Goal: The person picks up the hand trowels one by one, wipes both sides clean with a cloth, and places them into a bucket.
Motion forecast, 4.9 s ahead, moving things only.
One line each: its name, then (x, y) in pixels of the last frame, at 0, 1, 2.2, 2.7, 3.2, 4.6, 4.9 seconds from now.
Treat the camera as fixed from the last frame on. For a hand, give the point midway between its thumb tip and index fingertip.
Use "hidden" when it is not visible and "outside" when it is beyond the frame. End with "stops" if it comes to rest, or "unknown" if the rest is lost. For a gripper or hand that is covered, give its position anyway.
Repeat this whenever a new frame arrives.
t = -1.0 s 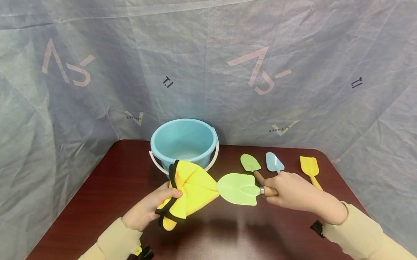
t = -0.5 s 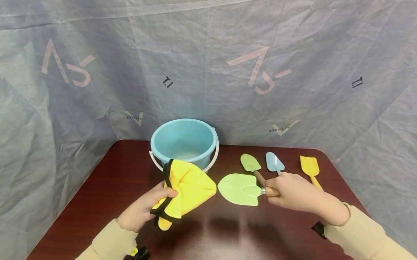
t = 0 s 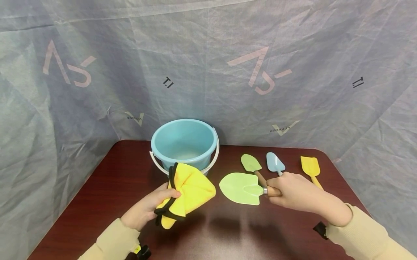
yellow cloth with black trim: (189, 191) (208, 194) hidden hidden (208, 193) (190, 192) (188, 190)
green trowel with wooden handle: (249, 190) (242, 188) (238, 190) (237, 190) (238, 191) (241, 191) (243, 191)
left hand: (183, 194) (210, 195) unknown
right hand: (278, 195) (271, 192) (265, 195) (266, 195) (267, 195) (269, 197) (271, 196)

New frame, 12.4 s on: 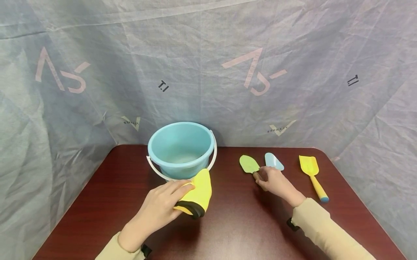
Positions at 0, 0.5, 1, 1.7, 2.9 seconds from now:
yellow cloth with black trim: (197, 194) (197, 194) (197, 194) (197, 193) (198, 182)
left hand: (190, 195) (190, 196) (190, 196) (190, 195) (184, 180)
right hand: (259, 175) (259, 181) (260, 181) (267, 177) (272, 184)

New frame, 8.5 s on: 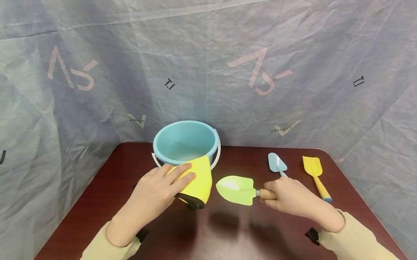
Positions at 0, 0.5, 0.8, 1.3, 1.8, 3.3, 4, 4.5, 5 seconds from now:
yellow cloth with black trim: (196, 181) (216, 181) (223, 184) (230, 190) (232, 192) (211, 191) (198, 192) (183, 190) (182, 185)
green trowel with wooden handle: (244, 191) (242, 194) (244, 194) (250, 195) (251, 196) (246, 197) stops
left hand: (185, 177) (208, 174) (216, 178) (225, 185) (226, 189) (202, 188) (191, 189) (173, 190) (171, 183)

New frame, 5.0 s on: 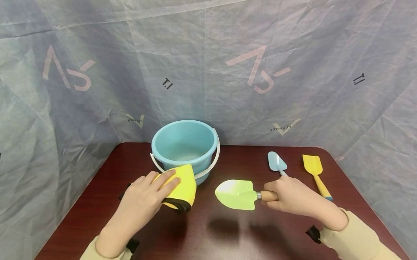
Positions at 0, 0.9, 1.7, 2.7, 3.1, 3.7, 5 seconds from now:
yellow cloth with black trim: (180, 186) (210, 176) (231, 187) (234, 193) (228, 193) (217, 191) (192, 193)
green trowel with wooden handle: (244, 195) (243, 194) (251, 194) (253, 196) (249, 196) (246, 195) (245, 193)
left hand: (169, 184) (201, 168) (226, 181) (227, 190) (223, 190) (210, 189) (183, 190)

